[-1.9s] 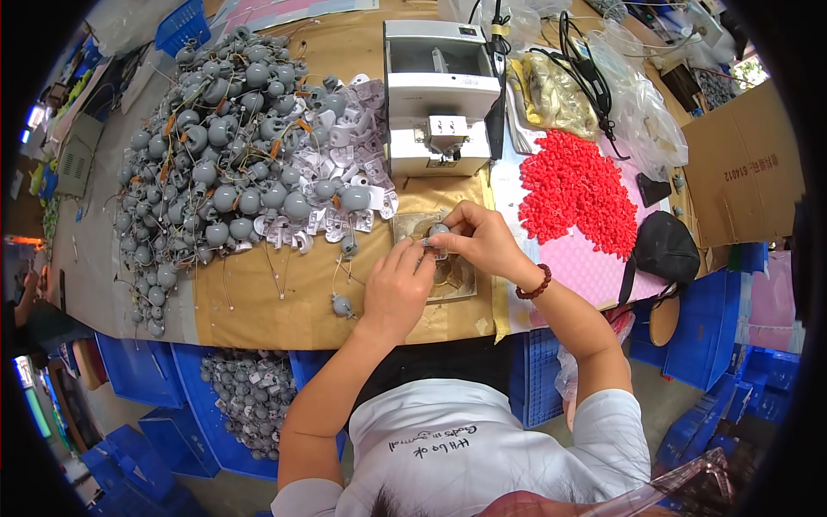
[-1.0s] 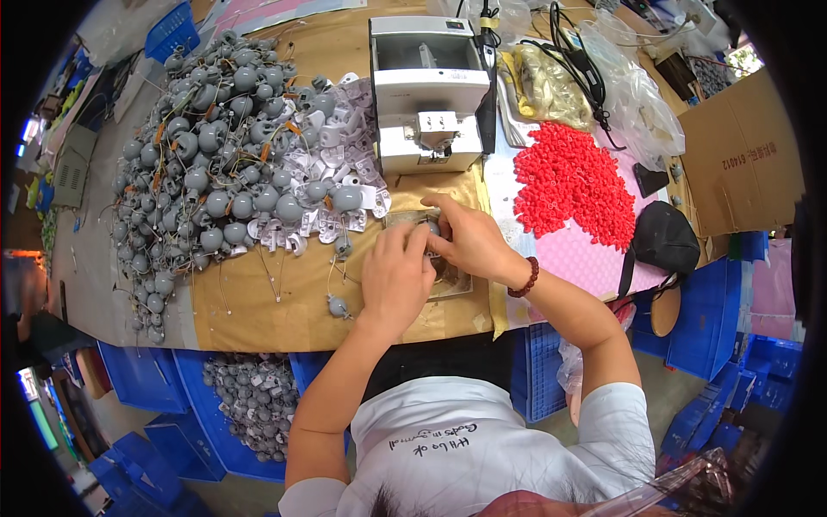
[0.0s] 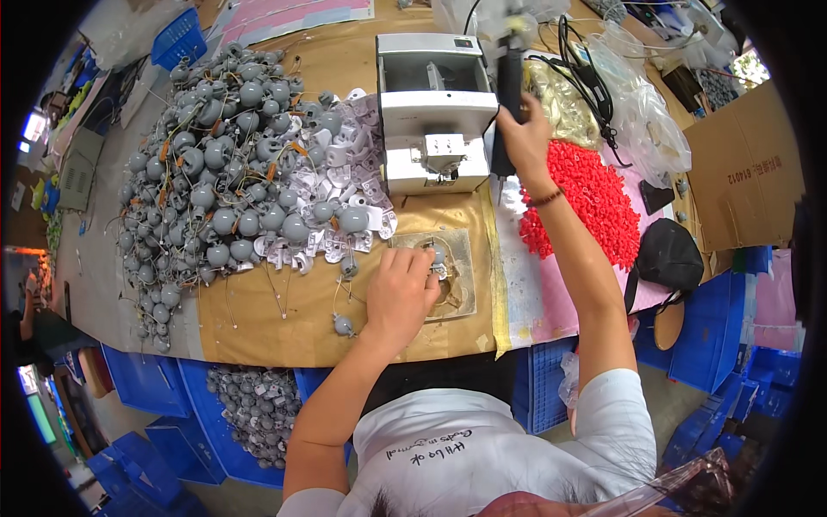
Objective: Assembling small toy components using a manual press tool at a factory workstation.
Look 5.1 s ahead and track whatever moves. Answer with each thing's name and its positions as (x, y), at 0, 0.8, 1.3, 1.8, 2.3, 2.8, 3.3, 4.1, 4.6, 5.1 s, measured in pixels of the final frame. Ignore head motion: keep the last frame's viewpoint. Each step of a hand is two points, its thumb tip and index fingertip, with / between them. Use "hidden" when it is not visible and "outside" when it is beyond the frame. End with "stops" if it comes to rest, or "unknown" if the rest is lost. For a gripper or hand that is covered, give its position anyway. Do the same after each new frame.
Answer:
black electric screwdriver: (508, 110) (466, 65) (504, 171) (512, 216) (527, 232) (557, 198) (550, 156) (494, 137) stops
left hand: (432, 278)/(434, 256) (432, 278)/(432, 257) (432, 278)/(430, 257) (432, 278)/(430, 263) (430, 277)/(430, 262) (434, 279)/(429, 242) (431, 276)/(422, 246) (426, 291)/(426, 272) (337, 281)/(338, 255) (359, 227)/(359, 195)
right hand: (497, 108)/(518, 95) (419, 88)/(438, 58) (426, 230)/(445, 186) (429, 257)/(462, 174) (435, 264)/(465, 191) (437, 245)/(492, 145) (464, 195)/(498, 146) (438, 233)/(435, 227) (555, 193)/(549, 190) (524, 233)/(520, 230)

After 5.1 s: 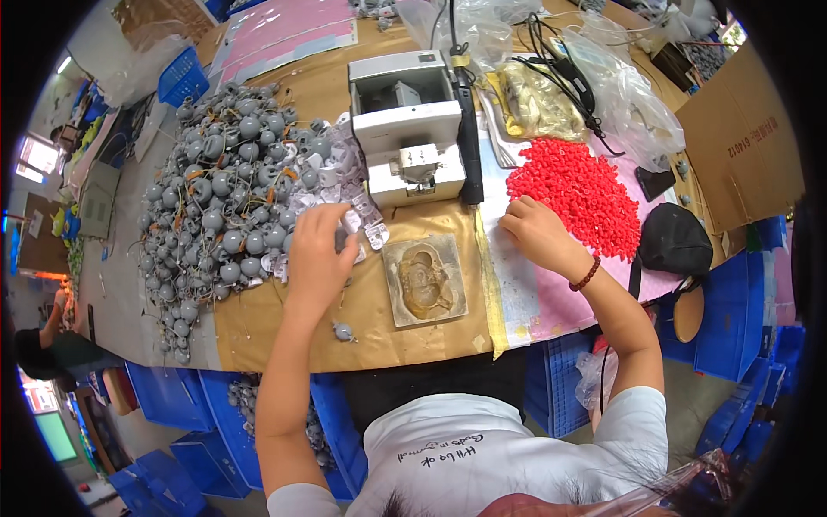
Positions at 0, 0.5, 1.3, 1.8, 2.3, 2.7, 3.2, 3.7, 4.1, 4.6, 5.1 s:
grey ball pair on cord: (350, 222) (350, 222) (314, 229) (343, 262) (391, 318) (403, 314) (442, 290) (479, 267) (480, 249) (437, 244) (426, 263)
left hand: (350, 239)/(345, 211) (417, 288)/(416, 269) (317, 250)/(317, 208) (370, 270)/(344, 232) (407, 316)/(389, 298) (417, 314)/(404, 297) (410, 304)/(415, 275) (417, 298)/(421, 274) (418, 293)/(422, 273) (413, 288)/(424, 269) (414, 301)/(420, 282)
right hand: (513, 232)/(509, 230) (517, 235)/(511, 230) (427, 287)/(425, 278) (442, 275)/(443, 225) (440, 292)/(428, 283) (438, 290)/(424, 275) (452, 299)/(430, 277) (481, 274)/(474, 256) (474, 250)/(468, 235) (441, 253)/(430, 224) (430, 273)/(413, 252)

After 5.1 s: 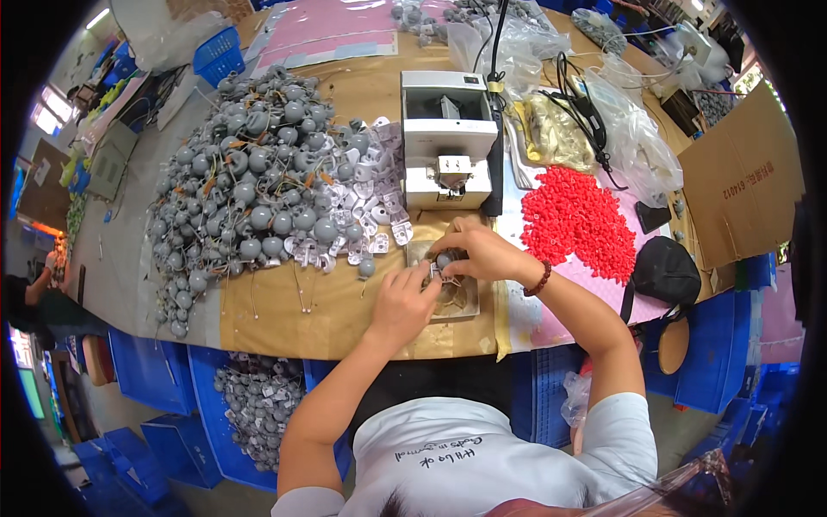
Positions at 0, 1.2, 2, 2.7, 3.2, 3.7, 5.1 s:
black electric screwdriver: (495, 162) (566, 125) (507, 178) (516, 238) (532, 176) (497, 167) (497, 167)
left hand: (428, 298)/(437, 280) (440, 282)/(440, 259) (440, 283)/(439, 262) (441, 284)/(440, 264) (441, 280)/(438, 257) (440, 285)/(443, 262) (422, 297)/(427, 285)
right hand: (447, 273)/(434, 251) (509, 143)/(541, 94) (444, 218)/(457, 187) (445, 268)/(464, 207) (487, 200)/(499, 172) (458, 254)/(458, 247) (517, 290)/(516, 284)

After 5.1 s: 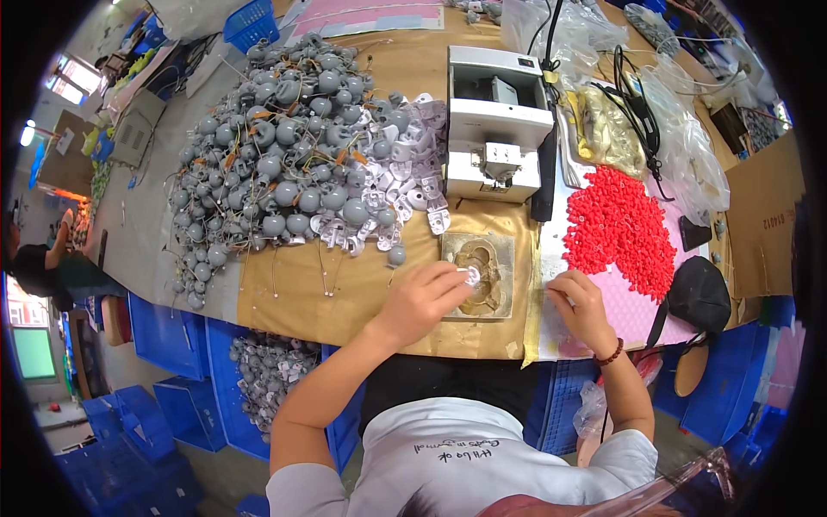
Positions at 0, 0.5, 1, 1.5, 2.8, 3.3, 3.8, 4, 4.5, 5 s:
grey ball pair on cord: hidden hidden hidden (334, 174) (439, 343) (454, 322) (442, 312) (469, 299) (533, 268) (523, 249)
left hand: (452, 295)/(459, 283) (474, 284)/(472, 259) (337, 160)/(332, 146) (303, 114)/(307, 108) (469, 299)/(476, 262) (463, 336)/(462, 300) (451, 319)/(454, 284) (458, 302)/(473, 271) (461, 298)/(475, 271) (461, 296)/(473, 272)
right hand: (552, 296)/(552, 289) (491, 278)/(499, 273) (484, 284)/(481, 278) (489, 278)/(489, 274) (484, 304)/(472, 285) (490, 282)/(480, 273) (490, 297)/(477, 274) (501, 292)/(485, 270) (525, 277)/(526, 261) (524, 254)/(515, 234)

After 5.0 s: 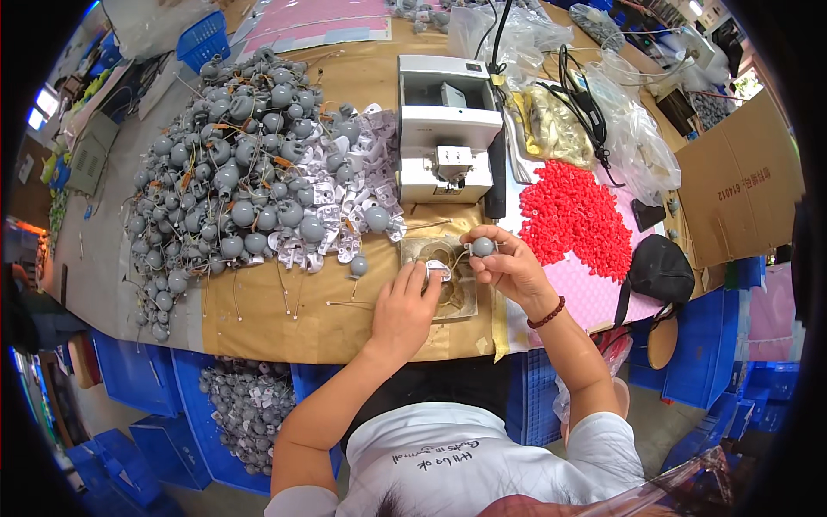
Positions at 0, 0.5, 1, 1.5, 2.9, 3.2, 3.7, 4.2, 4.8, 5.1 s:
black electric screwdriver: (496, 162) (496, 162) (496, 162) (511, 149) (516, 199) (515, 213) (517, 240) (531, 179) (499, 152) (499, 152)
grey ball pair on cord: (482, 247) (443, 259) (441, 254) (441, 257) hidden hidden hidden (439, 258) (445, 269) (346, 374)
left hand: (425, 299)/(435, 275) (427, 297)/(432, 276) (436, 282)/(437, 259) (434, 280)/(436, 259) (435, 280)/(434, 258) (436, 278)/(433, 262) (437, 281)/(435, 263) (435, 279)/(431, 253) (437, 286)/(440, 266) (350, 364)/(353, 342)
right hand: (484, 251)/(473, 233) (438, 271)/(448, 260) (448, 254)/(452, 231) (504, 151)/(532, 127) (441, 237)/(455, 227) (438, 248)/(469, 177) (438, 262)/(465, 206) (469, 208)/(487, 172) (453, 238)/(449, 233) (470, 265)/(458, 260)

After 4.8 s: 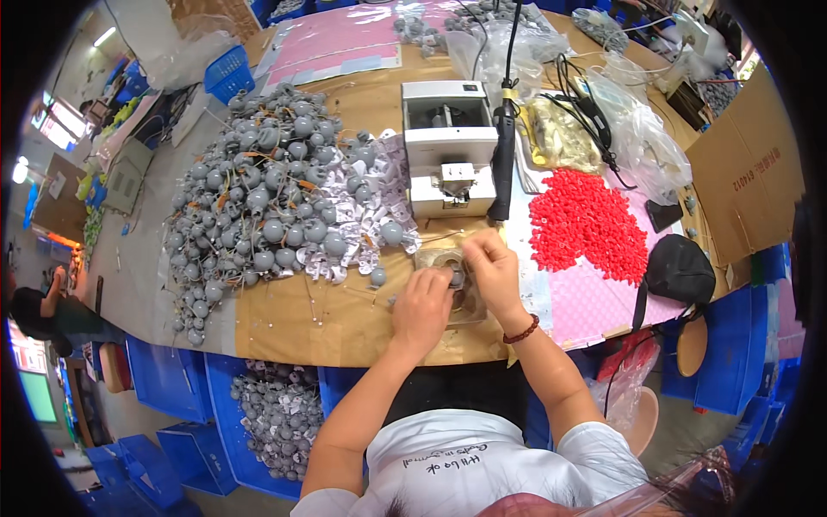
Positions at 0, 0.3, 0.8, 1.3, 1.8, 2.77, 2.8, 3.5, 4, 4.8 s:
grey ball pair on cord: (455, 277) (364, 373) hidden hidden hidden hidden hidden hidden hidden hidden
white plastic plate: hidden hidden hidden (372, 316) (497, 309) hidden hidden hidden hidden hidden
white plastic plate: hidden hidden hidden hidden hidden hidden hidden hidden (362, 307) (443, 289)
left hand: (449, 293)/(450, 274) (367, 363)/(371, 343) (353, 266)/(354, 246) (373, 332)/(375, 323) (470, 324)/(483, 311) (373, 311)/(373, 296) (374, 314)/(374, 299) (367, 290)/(370, 275) (358, 324)/(361, 308) (433, 301)/(430, 281)
right hand: (461, 248)/(457, 243) (470, 269)/(459, 265) (656, 486)/(615, 498) (657, 465)/(617, 483) (502, 294)/(488, 289) (545, 283)/(541, 275) (546, 284)/(542, 276) (526, 297)/(524, 293) (524, 289)/(520, 277) (494, 313)/(498, 306)

